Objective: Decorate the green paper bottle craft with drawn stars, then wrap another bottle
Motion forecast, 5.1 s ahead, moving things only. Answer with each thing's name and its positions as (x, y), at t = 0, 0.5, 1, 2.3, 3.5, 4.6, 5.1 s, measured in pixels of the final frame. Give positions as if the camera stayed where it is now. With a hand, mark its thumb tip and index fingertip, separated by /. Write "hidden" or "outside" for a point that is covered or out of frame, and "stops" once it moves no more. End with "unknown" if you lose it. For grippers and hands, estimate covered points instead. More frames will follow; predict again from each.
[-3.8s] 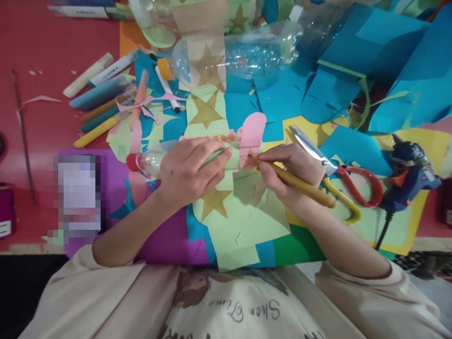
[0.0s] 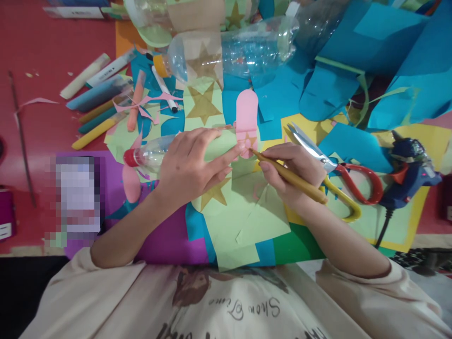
right hand: (259, 166)/(262, 161) (260, 163)/(262, 160) (262, 164)/(261, 161) (262, 165)/(265, 163) (253, 168)/(253, 161) (254, 169)/(253, 166) (253, 171)/(253, 167)

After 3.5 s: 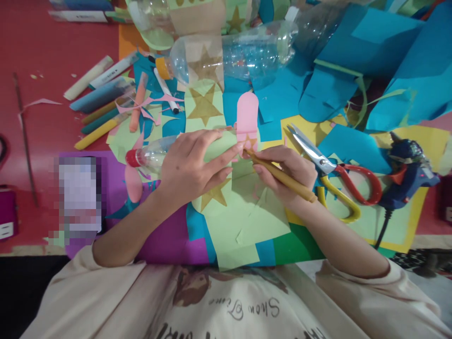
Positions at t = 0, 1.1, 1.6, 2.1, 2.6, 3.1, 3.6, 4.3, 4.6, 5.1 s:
gold marker: (282, 177) (283, 179) (282, 181) (280, 177) (294, 183) (287, 181) (283, 180) stops
left hand: (233, 171)/(242, 144) (232, 171)/(242, 145) (231, 171)/(242, 144) (232, 172)/(243, 144) (231, 176)/(241, 151) (231, 182)/(240, 157) stops

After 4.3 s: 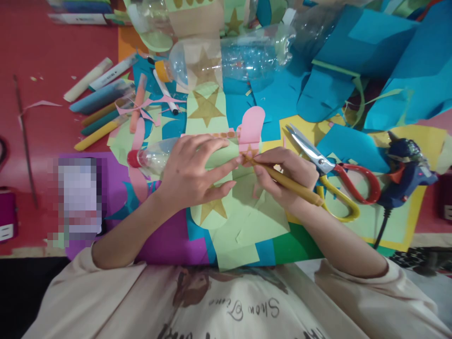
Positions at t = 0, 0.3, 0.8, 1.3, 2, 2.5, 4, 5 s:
gold marker: (285, 181) (286, 181) (283, 180) (290, 180) (292, 182) (293, 183) (298, 183) (289, 182)
right hand: (252, 170)/(253, 168) (254, 169)/(255, 167) (253, 170)/(252, 167) (256, 167)/(257, 166) (258, 167)/(259, 169) (258, 166)/(260, 170) (263, 165)/(264, 171) (256, 168)/(259, 168)

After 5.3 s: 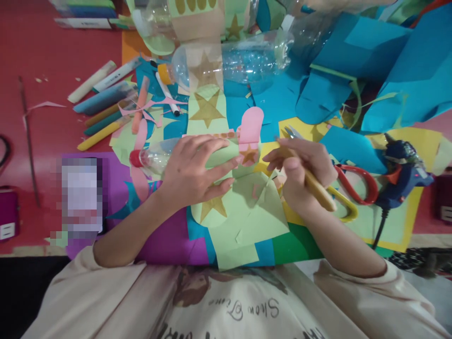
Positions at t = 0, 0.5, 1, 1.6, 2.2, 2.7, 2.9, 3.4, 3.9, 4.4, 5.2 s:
bottle airplane with green paper and pink tail: (212, 154) (210, 156) (234, 106) (220, 126) (221, 127) (221, 127) (221, 127) (221, 127) (221, 127) (221, 127) (223, 132)
gold marker: (309, 179) (269, 158) (305, 143) (281, 144) (328, 190) (320, 174) (317, 169) (276, 168) (261, 174) (249, 181) (170, 175)
clear marker cap: hidden hidden hidden hidden hidden hidden (114, 123) (221, 168) (221, 173) (219, 183) (146, 169)
left hand: (231, 180)/(239, 162) (231, 178)/(241, 159) (232, 188)/(238, 185) (150, 159)/(161, 151) (138, 151)/(142, 139) (152, 141)/(148, 133) (120, 123)/(118, 116) (229, 170)/(229, 165) (229, 179)/(230, 172) (232, 189)/(229, 184) (156, 166)/(154, 157)
right hand: (280, 162)/(274, 150) (244, 170)/(250, 133) (267, 147)/(297, 108) (259, 150)/(275, 114) (306, 178)/(293, 153) unknown

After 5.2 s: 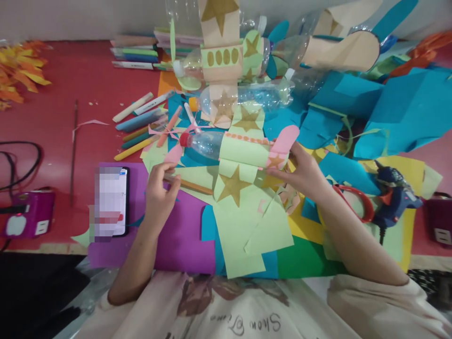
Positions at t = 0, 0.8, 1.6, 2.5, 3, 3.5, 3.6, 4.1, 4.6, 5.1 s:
gold marker: (189, 185) (180, 178) (165, 212) stops
clear marker cap: (169, 178) (172, 174) (166, 187) stops
large light green paper sheet: hidden hidden hidden (252, 192) (249, 163) (239, 145) (232, 147) (197, 126) (191, 126) (232, 163)
peach paper sheet: hidden hidden hidden hidden (312, 196) (289, 179) (283, 181) (262, 171) (326, 181) (332, 182)
notched light green scrap paper: (249, 217) (249, 217) (238, 210) (229, 228) stops
left hand: (179, 176)/(177, 168) (206, 197)/(210, 193) (236, 251)/(246, 241) (203, 205)/(207, 194) (191, 183)/(200, 176) (186, 179)/(179, 166) (181, 179)/(172, 166) (165, 177)/(151, 166) (147, 175)/(137, 162) (182, 192)/(175, 182)
right hand: (264, 168)/(271, 148) (266, 190)/(259, 168) (237, 202)/(230, 178) (315, 213)/(293, 207) (319, 174)/(318, 170) unknown

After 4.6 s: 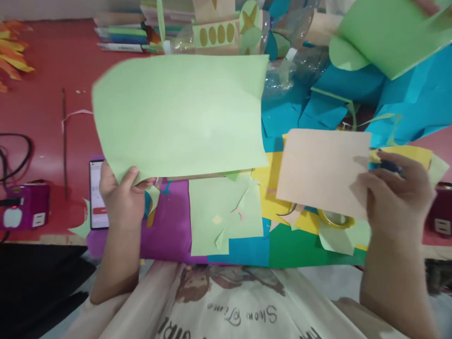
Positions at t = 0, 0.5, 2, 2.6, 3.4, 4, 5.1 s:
large light green paper sheet: (184, 115) (228, 154) (236, 179) (236, 179) (236, 173) stops
left hand: (139, 167)/(127, 153) (176, 185)/(169, 174) (181, 144)/(178, 142) (184, 145)/(187, 132) (212, 202)/(218, 201) (219, 186)/(225, 174) (220, 190)/(226, 172)
right hand: (348, 177)/(364, 160) (280, 199)/(275, 176) (276, 215)/(262, 210) (275, 217)/(262, 210) (278, 199)/(262, 185) (260, 196)/(241, 186) (251, 191)/(238, 181)

